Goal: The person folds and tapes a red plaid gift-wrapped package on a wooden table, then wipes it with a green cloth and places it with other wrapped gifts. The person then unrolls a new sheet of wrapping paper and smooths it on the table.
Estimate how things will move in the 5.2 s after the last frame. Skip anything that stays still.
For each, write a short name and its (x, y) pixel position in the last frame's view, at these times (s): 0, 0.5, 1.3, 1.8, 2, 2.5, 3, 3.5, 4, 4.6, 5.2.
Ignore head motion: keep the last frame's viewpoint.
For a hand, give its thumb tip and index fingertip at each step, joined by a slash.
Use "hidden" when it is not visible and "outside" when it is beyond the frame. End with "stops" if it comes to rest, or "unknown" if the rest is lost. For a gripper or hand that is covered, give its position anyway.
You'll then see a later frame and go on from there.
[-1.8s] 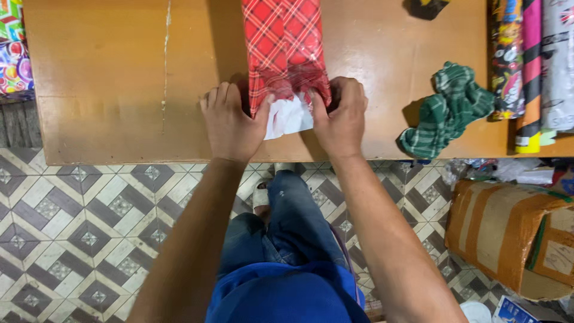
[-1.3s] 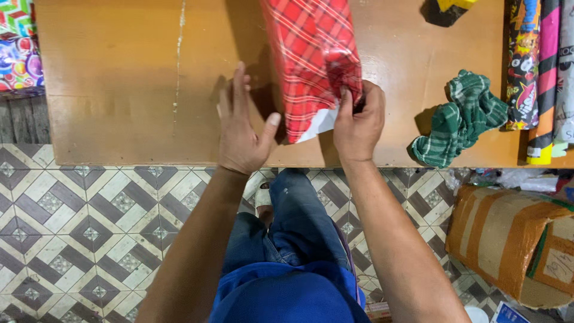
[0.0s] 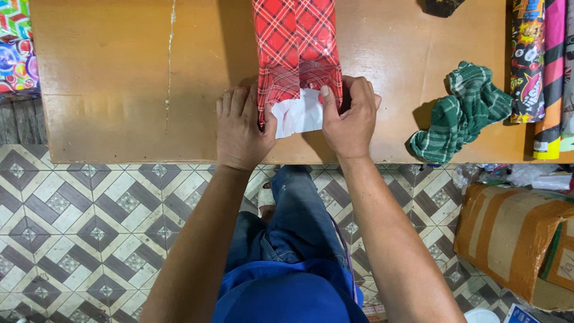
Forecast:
red plaid wrapped package: (297, 56) (298, 54) (297, 45) (294, 45) (294, 48) (285, 44) (290, 43) (294, 44) (286, 44) (283, 43) (284, 26)
left hand: (268, 108)/(256, 83) (267, 107)/(256, 83) (267, 105)/(256, 81) (264, 105)/(245, 76) (275, 139)/(249, 121) (260, 125)/(256, 117) (278, 155)/(275, 126) (268, 104)/(249, 104) (256, 108)/(245, 108) (272, 118)/(242, 101) (279, 69)/(325, 26)
right hand: (324, 89)/(336, 86) (300, 123)/(302, 101) (293, 130)/(288, 115) (299, 136)/(294, 120) (297, 131)/(287, 118) (294, 133)/(284, 118) (293, 132)/(280, 114) (293, 136)/(281, 118) (317, 102)/(340, 89) (319, 105)/(319, 107) (317, 104)/(317, 103)

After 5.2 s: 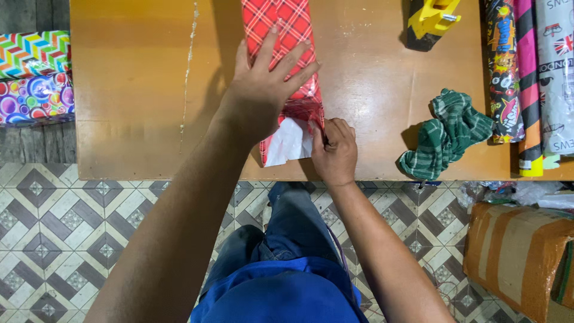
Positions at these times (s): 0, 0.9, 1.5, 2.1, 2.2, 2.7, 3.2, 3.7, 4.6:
red plaid wrapped package: (282, 63) (225, 53) (223, 44) outside outside outside outside outside outside
left hand: (279, 98)/(316, 63) (264, 101)/(238, 42) (276, 102)/(232, 55) (290, 33)/(225, 36) (292, 34)/(235, 38) (284, 15)/outside (277, 35)/outside (295, 26)/outside (285, 31)/(272, 5)
right hand: (314, 128)/(314, 126) (326, 108)/(341, 92) (317, 110)/(306, 119) outside outside outside (335, 19)/outside (328, 16)/outside (324, 16)/outside

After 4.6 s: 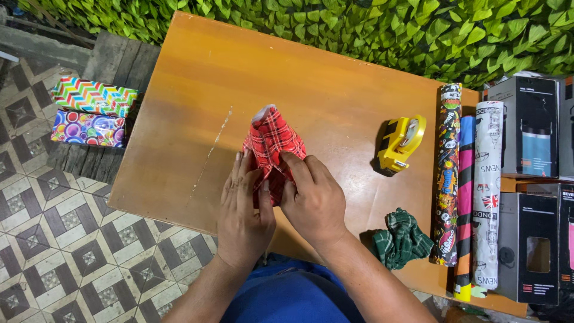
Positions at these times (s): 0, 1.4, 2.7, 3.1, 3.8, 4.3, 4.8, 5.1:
red plaid wrapped package: (274, 151) (270, 157) (270, 156) (274, 161) (274, 161) (276, 159) (282, 157) (278, 164)
left hand: (264, 182)/(258, 167) (267, 204)/(254, 168) (275, 199)/(263, 172) (275, 203)/(266, 177) (273, 200)/(270, 179) (285, 174)/(268, 177) (286, 177)/(276, 172) (268, 180)/(264, 164)
right hand: (292, 178)/(285, 152) (288, 204)/(281, 167) (280, 184)/(285, 167) (294, 191)/(286, 168) (289, 198)/(285, 172) (293, 201)/(288, 177) (297, 199)/(293, 175) (291, 187)/(292, 177)

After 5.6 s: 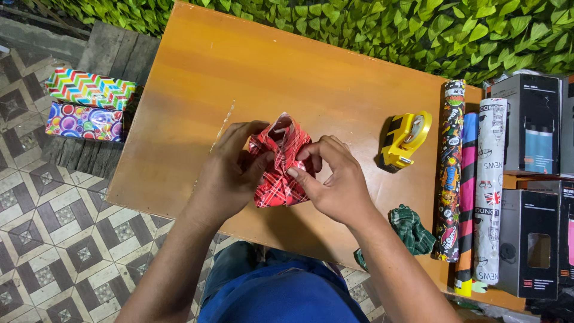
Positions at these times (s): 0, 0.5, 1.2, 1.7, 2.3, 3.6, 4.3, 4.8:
left hand: (269, 157)/(263, 124) (272, 167)/(263, 126) (283, 167)/(266, 127) (280, 176)/(238, 134) (280, 171)/(256, 149) (269, 143)/(264, 140) (272, 147)/(273, 141) (269, 153)/(270, 158)
right hand: (292, 173)/(302, 159) (291, 164)/(306, 156) (290, 174)/(289, 165) (286, 178)/(298, 154) (292, 171)/(288, 157) (280, 147)/(284, 140) (293, 154)/(298, 146) (296, 138)/(294, 130)

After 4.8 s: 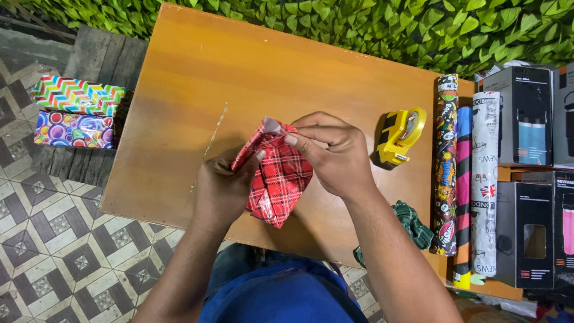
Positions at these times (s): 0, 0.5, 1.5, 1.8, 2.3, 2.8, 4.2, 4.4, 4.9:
red plaid wrapped package: (276, 174) (276, 176) (278, 177) (278, 182) (267, 175) (284, 168) (287, 188) (288, 191) (283, 198)
left hand: (262, 156)/(263, 161) (261, 157)/(265, 147) (261, 160)/(263, 138) (261, 162)/(261, 137) (241, 171)/(244, 144) (249, 187)/(238, 144) (280, 167)/(254, 137) (274, 163)/(263, 140) (270, 170)/(275, 153)
right hand: (288, 140)/(285, 132) (278, 149)/(277, 121) (288, 153)/(287, 136) (280, 150)/(287, 125) (281, 197)/(287, 171) (323, 171)/(326, 168) (300, 170)/(301, 161) (298, 167)/(300, 158) (291, 178)/(288, 170)

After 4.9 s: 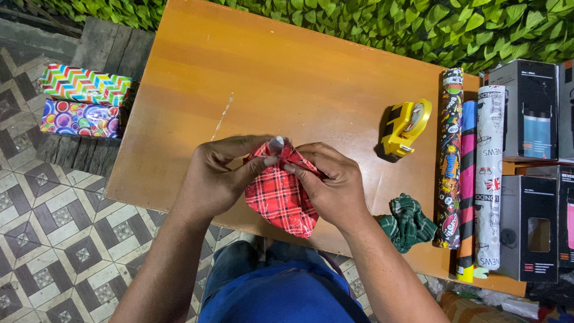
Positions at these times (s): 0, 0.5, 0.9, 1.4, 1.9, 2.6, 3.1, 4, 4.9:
red plaid wrapped package: (283, 188) (277, 177) (286, 168) (274, 178) (269, 181) (264, 183) (262, 184) stops
left hand: (271, 160)/(275, 143) (268, 164)/(251, 122) (279, 169)/(274, 154) (274, 170)/(268, 157) (273, 179)/(265, 150) (250, 156)/(243, 156) (231, 153)/(239, 156) (226, 161)/(228, 157) (249, 198)/(239, 162)
right hand: (292, 168)/(289, 161) (289, 158)/(288, 151) (308, 168)/(314, 150) (307, 183)/(296, 164) (294, 196)/(282, 176) (289, 197)/(277, 178) (290, 199)/(279, 183) (285, 199)/(272, 183) (283, 199)/(271, 182)

